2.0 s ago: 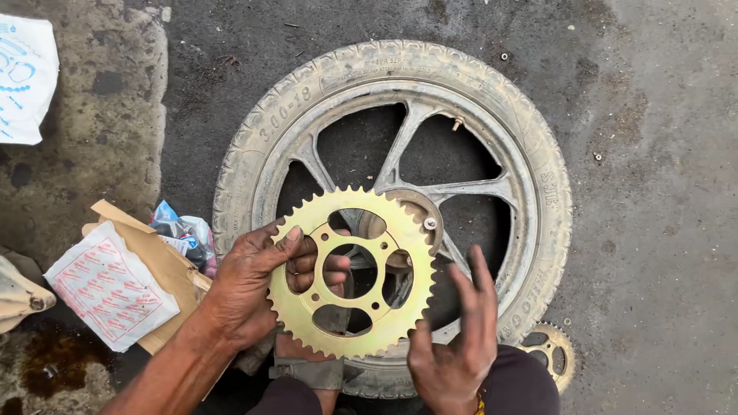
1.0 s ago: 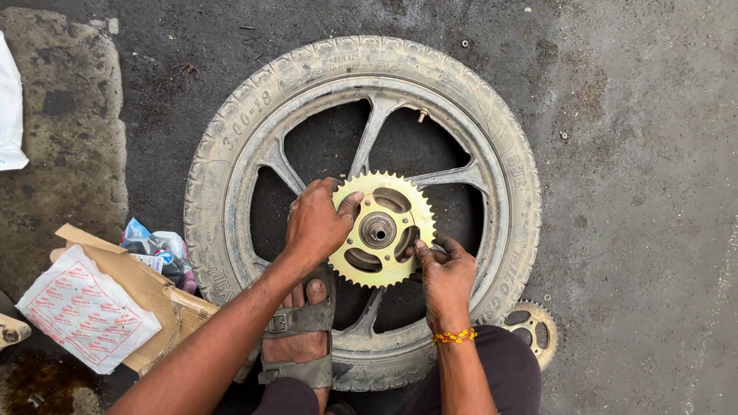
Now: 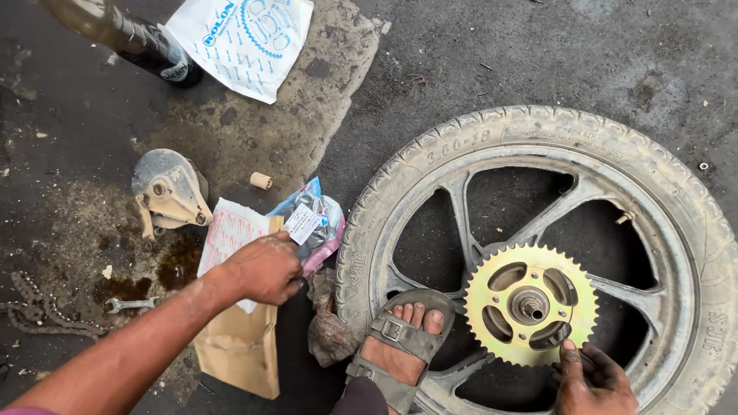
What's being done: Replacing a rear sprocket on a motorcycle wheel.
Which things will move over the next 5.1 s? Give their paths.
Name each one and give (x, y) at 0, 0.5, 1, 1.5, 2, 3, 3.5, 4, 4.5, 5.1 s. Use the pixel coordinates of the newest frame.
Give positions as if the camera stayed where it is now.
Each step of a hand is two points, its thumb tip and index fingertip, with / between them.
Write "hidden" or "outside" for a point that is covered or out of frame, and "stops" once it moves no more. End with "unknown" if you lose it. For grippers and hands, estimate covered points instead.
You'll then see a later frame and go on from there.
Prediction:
blue and pink plastic parts packet: (309, 225) (308, 215) (273, 193) (233, 284) stops
white packet with red print: (234, 246) (219, 256) stops
flat brown cardboard: (240, 334) (224, 340) stops
dirty brown rag: (327, 323) (327, 323) (327, 323) (327, 323) (327, 323) outside (285, 410) stops
handful of small steel nuts: hidden hidden (302, 213) (302, 213) (297, 210) (364, 314) (363, 325) (355, 335) outside (439, 378)
small steel nut: hidden hidden hidden hidden hidden (346, 227) (346, 227) (346, 227) (346, 227) (370, 206)
left hand: (291, 287)/(281, 281) (308, 226)/(314, 187) (273, 199)/(253, 159) (272, 216)/(273, 197) (302, 216)/(293, 211) (307, 363)/(308, 341) (322, 281)/(329, 261) (342, 329)/(330, 292) (251, 287)/(249, 275) (361, 228)/(368, 211)
right hand: (569, 344)/(586, 351) (559, 339)/(578, 344) (554, 336)/(571, 338) (551, 338)/(571, 340) (566, 342)/(593, 351) (369, 301)/(373, 313) (368, 315)/(372, 324) (368, 297)/(357, 310) (462, 392)/(453, 380) (397, 332)/(430, 352)

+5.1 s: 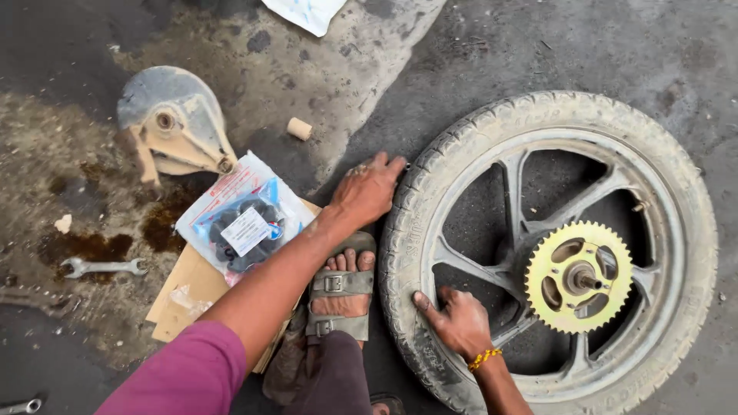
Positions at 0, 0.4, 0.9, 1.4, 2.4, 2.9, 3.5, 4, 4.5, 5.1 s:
handful of small steel nuts: (475, 345) (473, 323) (678, 335) (588, 311) (602, 305) (596, 303) (596, 301) (593, 296) stops
small steel nut: (407, 167) (478, 180) (596, 201) (604, 278) (604, 270) (599, 270) (593, 266) (596, 264) (598, 262) (608, 265)
left hand: (384, 190)/(392, 172) (397, 169)/(403, 157) (574, 207)/(553, 196) (571, 282)/(582, 268) (578, 277)/(576, 265) (567, 275)/(575, 264) (567, 267)/(577, 261) (569, 268)/(590, 259) (569, 266)/(600, 256) (576, 269)/(615, 265)
right hand: (419, 301)/(442, 319) (473, 328)/(464, 320) (701, 339)/(673, 319) (588, 315)/(589, 309) (598, 308)/(607, 302) (591, 301)/(605, 312) (591, 300)/(605, 309) (581, 292)/(601, 310) (585, 296)/(596, 313) (583, 290)/(595, 306)

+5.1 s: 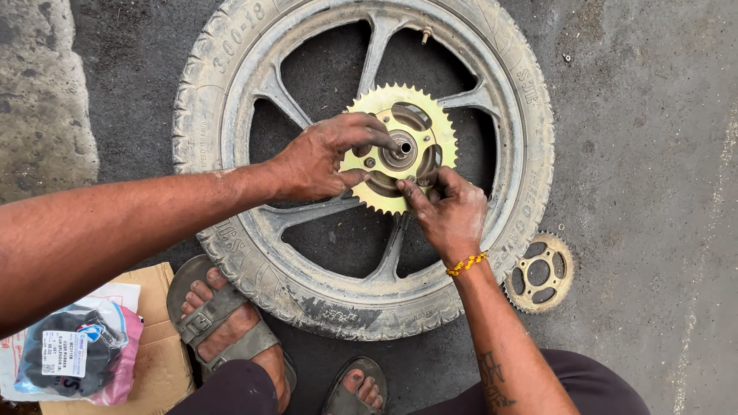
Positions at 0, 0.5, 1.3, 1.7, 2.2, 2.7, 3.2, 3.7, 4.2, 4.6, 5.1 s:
handful of small steel nuts: (409, 181) (409, 180) (406, 183) (443, 179) (445, 147) (425, 146) (425, 146) (422, 142) stops
left hand: (370, 177)/(395, 148) (373, 180)/(389, 148) (367, 172)/(386, 152) (374, 176)/(386, 151) (370, 172)/(383, 153) (361, 161)/(380, 154) (357, 164)/(373, 162) (356, 167)/(369, 164) (367, 176)/(371, 158) stops
right hand: (402, 184)/(423, 188) (404, 186)/(412, 175) (397, 181)/(422, 185) (449, 180)/(443, 153) (443, 137)/(440, 151) (424, 149)/(436, 137) (420, 153)/(431, 144) (411, 136)/(436, 155) (414, 141)/(436, 148) (413, 139)/(441, 147) (457, 119)/(440, 123)

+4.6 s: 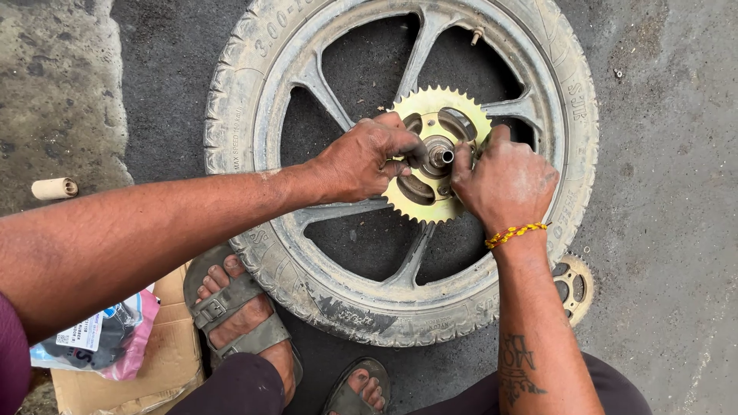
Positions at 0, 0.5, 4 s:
left hand: (406, 171)/(420, 160) (407, 171)/(420, 161) outside
right hand: (467, 141)/(494, 154) (520, 127)/(500, 128) unknown

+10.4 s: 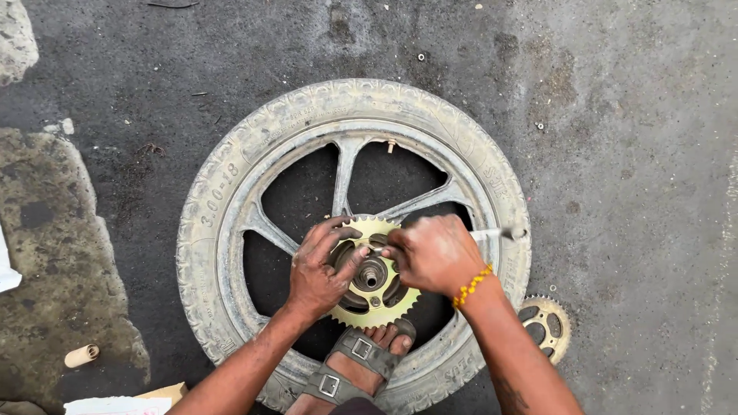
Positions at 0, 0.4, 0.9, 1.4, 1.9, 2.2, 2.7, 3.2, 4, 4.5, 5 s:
silver ring spanner: (450, 240) (433, 277) (444, 279) (432, 285) (417, 295) (411, 304) (481, 288) (439, 326) (467, 311) (464, 312) (417, 335)
left hand: (366, 255)/(355, 237) (364, 252)/(356, 240) (363, 251)/(358, 239) (362, 250)/(355, 237) (352, 247)/(355, 240) (351, 251)/(354, 240) (366, 256)/(365, 242) (371, 261)/(362, 245) (376, 262)/(363, 237) (350, 260)/(371, 243) (374, 255)/(364, 238)
right hand: (389, 252)/(402, 250) (387, 262)/(394, 261) (391, 267)/(397, 262) (387, 264)/(400, 265) (380, 273)/(385, 281) (383, 275)/(392, 286) (419, 277)/(435, 281) (420, 295)/(416, 310) (432, 292)/(425, 283) (437, 304)/(430, 297) (409, 306)/(407, 313)

